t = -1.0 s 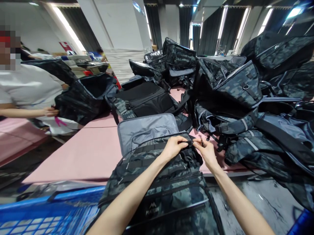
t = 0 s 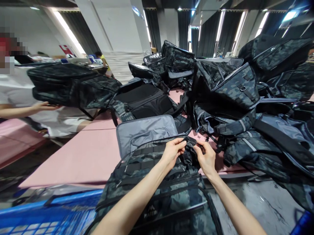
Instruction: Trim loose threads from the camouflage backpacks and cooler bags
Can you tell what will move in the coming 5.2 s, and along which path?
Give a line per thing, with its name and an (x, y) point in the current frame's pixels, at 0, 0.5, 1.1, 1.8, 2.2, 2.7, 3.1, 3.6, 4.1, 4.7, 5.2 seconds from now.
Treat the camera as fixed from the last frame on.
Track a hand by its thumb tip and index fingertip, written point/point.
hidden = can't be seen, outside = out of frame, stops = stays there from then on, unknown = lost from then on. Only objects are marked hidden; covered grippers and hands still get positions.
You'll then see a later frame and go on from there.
camouflage MATEIN backpack: (155, 195) (155, 194) (155, 194) (156, 194) (156, 194) (156, 195) (155, 194) (154, 194) (153, 194) (153, 196) (152, 202)
black thread snips: (202, 148) (201, 147) (203, 147) (197, 145) (206, 140) (207, 146) (196, 146) (197, 148) (203, 151) (187, 154) (197, 145)
left hand: (189, 143)/(187, 142) (190, 144)/(187, 142) (189, 144)/(190, 142) (188, 147)/(191, 147) (188, 147)/(188, 146) (189, 147)/(190, 145) (182, 144)/(187, 142) (182, 155)/(185, 153) (183, 153)/(179, 155) (179, 153)/(182, 155) (119, 160)/(119, 162)
right hand: (196, 146)/(196, 143) (196, 145)/(196, 143) (199, 145)/(199, 144) (200, 146)/(199, 146) (207, 142)/(206, 140) (201, 145)/(200, 145) (189, 149)/(194, 151) (189, 150)/(191, 152) (197, 153)/(198, 146) (191, 155)/(190, 152) (195, 148)/(197, 144)

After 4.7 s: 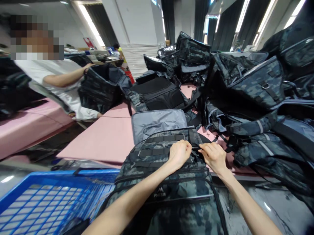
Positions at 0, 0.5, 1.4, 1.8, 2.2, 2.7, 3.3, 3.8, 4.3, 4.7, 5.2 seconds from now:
camouflage MATEIN backpack: (163, 181) (162, 186) (144, 194) (138, 195) (142, 194) (138, 196) (139, 202) (138, 206) (138, 200) (141, 197) (140, 201)
black thread snips: (197, 148) (208, 142) (121, 150) (113, 155) (108, 159) (115, 158) (114, 161) (102, 165) (124, 133) (126, 133) (122, 141)
left hand: (190, 147)/(192, 149) (135, 145)/(135, 147) (120, 156)/(124, 152) (118, 160)/(120, 158) (116, 163)/(119, 160) (115, 163)/(118, 160) (114, 165)/(117, 159) (112, 164)/(118, 158) (109, 160)/(113, 146) (115, 148)/(117, 148) (107, 147)/(111, 148)
right hand: (201, 150)/(200, 147) (206, 144)/(208, 140) (126, 152)/(126, 147) (120, 155)/(119, 151) (102, 160)/(109, 153) (113, 159)/(113, 157) (115, 159)/(116, 158) (111, 162)/(103, 157) (107, 145)/(122, 144) (111, 143)/(123, 142) (124, 141)/(126, 139)

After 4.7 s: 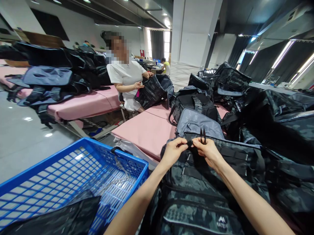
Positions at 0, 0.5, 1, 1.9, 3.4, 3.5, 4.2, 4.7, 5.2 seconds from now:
camouflage MATEIN backpack: (215, 193) (214, 196) (214, 195) (213, 195) (213, 195) (213, 196) (212, 193) (211, 194) (216, 147)
black thread snips: (203, 136) (194, 141) (188, 152) (187, 152) (186, 152) (186, 152) (212, 137) (191, 127) outside
left hand: (187, 145)/(188, 145) (186, 142)/(184, 144) (183, 141)/(181, 143) (183, 140)/(181, 143) (183, 141)/(181, 143) (183, 142)/(182, 144) (179, 150)/(180, 146) (153, 204)/(155, 196) (175, 140)/(192, 137)
right hand: (193, 141)/(194, 142) (197, 142)/(195, 140) (194, 154)/(192, 153) (193, 155)/(192, 151) (192, 154)/(189, 153) (193, 153)/(190, 152) (212, 139)/(211, 136) (186, 130)/(189, 130) (307, 200)/(308, 204)

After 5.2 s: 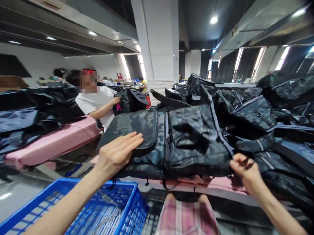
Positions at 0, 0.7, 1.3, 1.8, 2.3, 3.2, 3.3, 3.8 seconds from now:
camouflage MATEIN backpack: (164, 144) (168, 162) (166, 157) (165, 158) (167, 158) (163, 168) (163, 167) (160, 165)
black thread snips: (245, 163) (236, 174) (234, 167) (230, 163) (211, 158) (225, 162) (224, 161) (209, 133)
left hand: (131, 148)/(144, 142) (198, 143)/(205, 139) (206, 157)/(203, 153) (202, 156)/(198, 160) (205, 151)/(201, 160) (191, 141)/(190, 140) (192, 140)/(189, 135) (180, 140)/(177, 143)
right hand: (229, 161)/(234, 165) (225, 169)/(225, 173) (223, 163)/(224, 169) (222, 163)/(222, 156) (218, 158)/(217, 158) (216, 160)/(214, 161) (216, 157)/(212, 155) (204, 136)/(204, 131)

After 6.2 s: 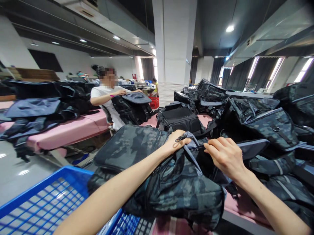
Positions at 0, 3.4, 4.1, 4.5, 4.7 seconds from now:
black thread snips: (201, 147) (198, 152) (210, 156) (213, 183) (204, 190)
right hand: (207, 147)/(205, 146) (205, 154)/(204, 153) (213, 158)/(212, 156) (214, 187)/(212, 187) (210, 191)/(208, 190)

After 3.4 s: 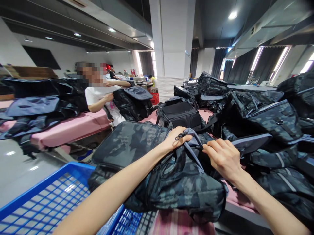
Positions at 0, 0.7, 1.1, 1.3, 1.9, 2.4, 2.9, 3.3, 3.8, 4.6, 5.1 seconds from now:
camouflage MATEIN backpack: hidden (163, 171) (161, 174) (160, 175) (160, 176) (163, 184) (166, 188) (164, 183) (160, 188) (156, 181) (156, 180)
black thread snips: (199, 147) (212, 151) (215, 178) (205, 185) (206, 191) (233, 173) (205, 159) (202, 160) (197, 152) (168, 150) (164, 151)
right hand: (207, 149)/(205, 148) (214, 153)/(213, 150) (215, 182)/(213, 181) (211, 186)/(210, 185) (212, 188)/(209, 187) (230, 175)/(229, 168) (204, 157)/(199, 156) (204, 160)/(197, 159) (196, 153)/(193, 149) (173, 150)/(175, 154) (168, 151)/(170, 155)

